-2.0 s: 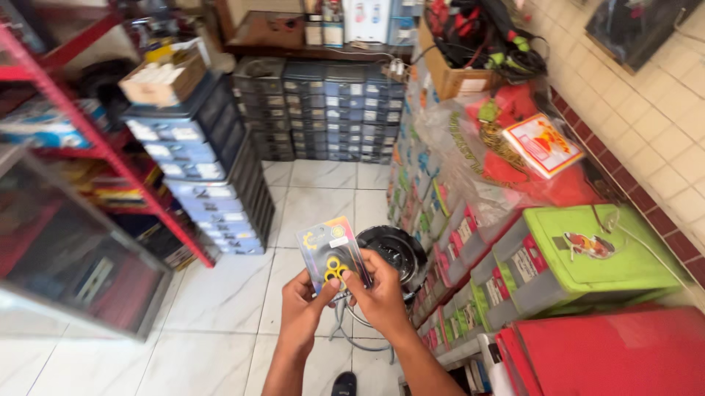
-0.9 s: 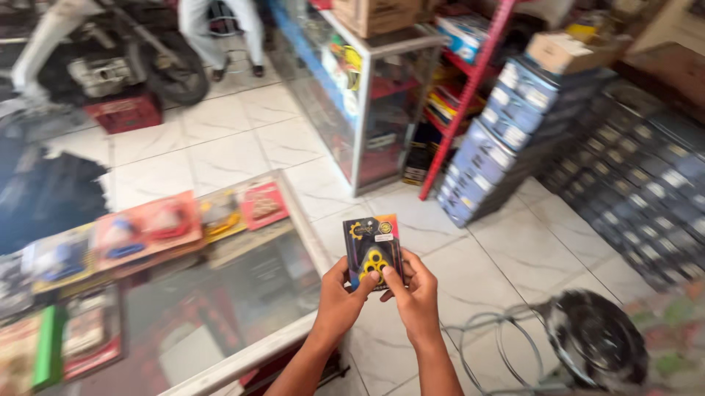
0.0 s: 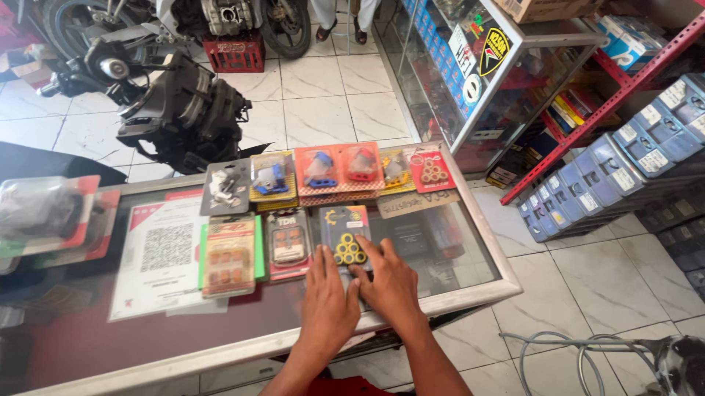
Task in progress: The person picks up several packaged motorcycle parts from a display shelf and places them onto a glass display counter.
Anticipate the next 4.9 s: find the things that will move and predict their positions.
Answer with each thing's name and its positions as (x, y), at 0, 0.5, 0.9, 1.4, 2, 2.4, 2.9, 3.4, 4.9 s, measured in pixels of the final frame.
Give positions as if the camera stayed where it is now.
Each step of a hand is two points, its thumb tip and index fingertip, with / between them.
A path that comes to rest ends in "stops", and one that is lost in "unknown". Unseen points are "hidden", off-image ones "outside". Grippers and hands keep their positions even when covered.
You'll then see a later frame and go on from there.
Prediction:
blister pack of yellow roller weights: (347, 239) (344, 229) (350, 229) (357, 228) (357, 228) hidden hidden hidden hidden
left hand: (352, 283)/(323, 250) (335, 282)/(327, 257) (343, 291)/(333, 262) (429, 289)/(429, 257) outside outside outside outside unknown
right hand: (353, 269)/(358, 237) (344, 250)/(352, 227) (349, 254)/(357, 229) (443, 277)/(449, 249) outside outside outside outside unknown

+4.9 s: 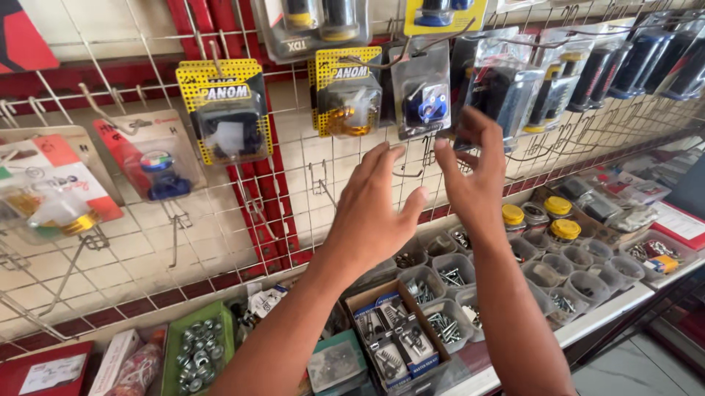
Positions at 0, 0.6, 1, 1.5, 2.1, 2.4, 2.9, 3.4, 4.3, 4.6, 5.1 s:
grey blister pack with blue part: (422, 90) (442, 74) (454, 68) (462, 47) (574, 243) (656, 336) outside outside outside outside outside
left hand: (421, 192)/(398, 147) (455, 141)/(417, 97) (463, 134)/(427, 87) (482, 72)/(459, 61) (575, 270)/(561, 259) (650, 361)/(638, 352) outside outside outside outside outside
right hand: (439, 143)/(467, 109) (463, 80)/(453, 74) (478, 71)/(469, 70) (488, 54)/(483, 40) (581, 278)/(579, 253) (658, 374)/(652, 354) outside outside outside outside outside

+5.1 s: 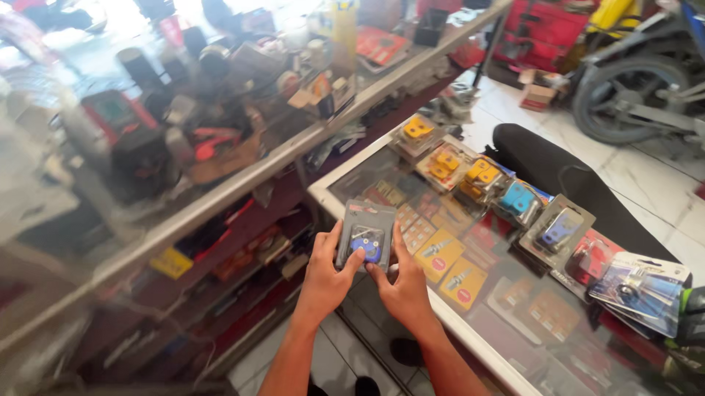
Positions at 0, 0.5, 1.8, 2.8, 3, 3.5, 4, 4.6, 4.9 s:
grey blister pack with blue part: (367, 235) (366, 209) (390, 178) (386, 175) (386, 175) hidden hidden hidden hidden
left hand: (361, 252)/(341, 220) (372, 222)/(365, 197) (388, 203)/(388, 180) (387, 208)/(386, 178) (378, 203)/(378, 174) (420, 298)/(448, 284) (457, 383)/(496, 393) outside outside
right hand: (370, 267)/(399, 221) (369, 235)/(390, 206) (394, 205)/(417, 184) (395, 220)/(420, 201) (397, 247)/(421, 230) (426, 323)/(449, 320) outside outside outside

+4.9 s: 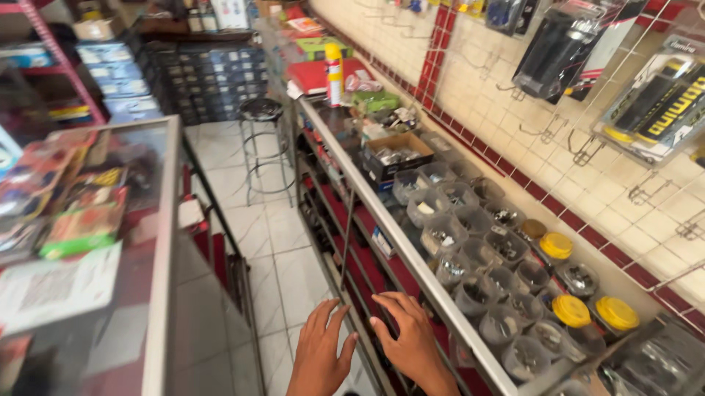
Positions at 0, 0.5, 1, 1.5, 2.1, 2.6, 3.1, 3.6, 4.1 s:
grey blister pack with blue part: (503, 13) (503, 13) (503, 13) (503, 13) outside outside (431, 46) (354, 121) (270, 188)
left hand: (355, 334)/(347, 303) (373, 186)/(374, 163) (403, 84)/(407, 71) outside outside outside (398, 21)/(403, 14) (348, 101)/(348, 97) (273, 180)/(270, 178)
right hand: (375, 318)/(376, 295) (390, 148)/(395, 136) (433, 45)/(439, 40) outside outside outside (403, 23)/(414, 11) (356, 101)/(359, 92) (280, 178)/(275, 166)

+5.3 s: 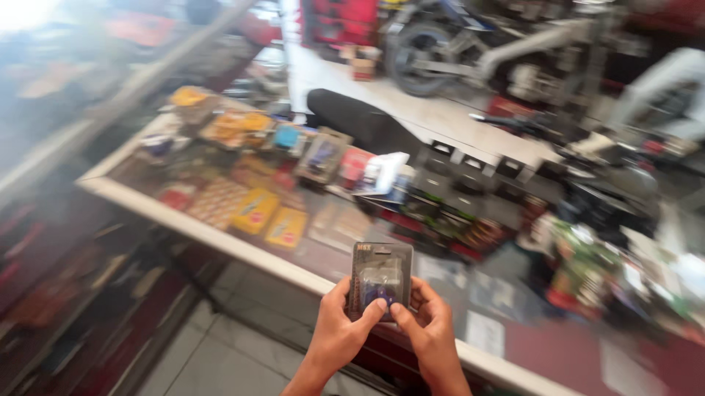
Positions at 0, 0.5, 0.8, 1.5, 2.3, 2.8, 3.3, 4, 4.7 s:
grey blister pack with blue part: (381, 283) (251, 319) (186, 292) (98, 198) (133, 154) (118, 140) (86, 144) (86, 144) hidden
left hand: (382, 301)/(378, 290) (266, 325)/(263, 315) (218, 303)/(215, 293) (150, 215)/(135, 196) (186, 173)/(179, 165) (183, 172)/(181, 162) (171, 199)/(153, 180) (258, 342)/(277, 327) outside
right hand: (394, 305)/(394, 278) (283, 325)/(284, 303) (238, 305)/(241, 286) (166, 244)/(198, 199) (191, 198)/(228, 178) (194, 191)/(229, 175) (208, 221)/(229, 205) (270, 354)/(295, 344) outside

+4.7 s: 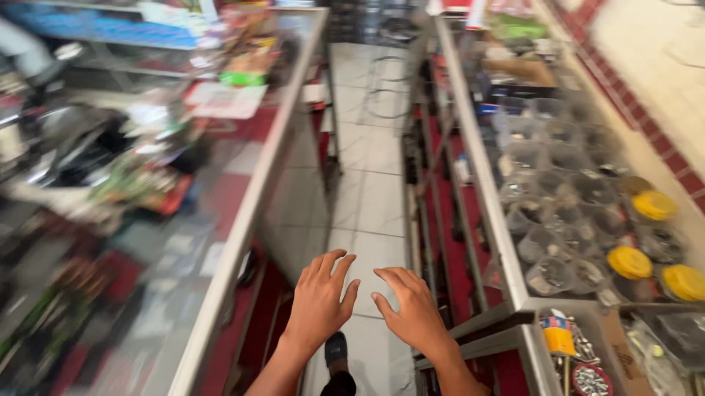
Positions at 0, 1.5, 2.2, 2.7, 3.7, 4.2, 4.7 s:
left hand: (356, 280)/(352, 254) (502, 50)/(511, 30) outside outside outside unknown
right hand: (376, 293)/(376, 270) (511, 47)/(523, 36) outside outside outside outside outside

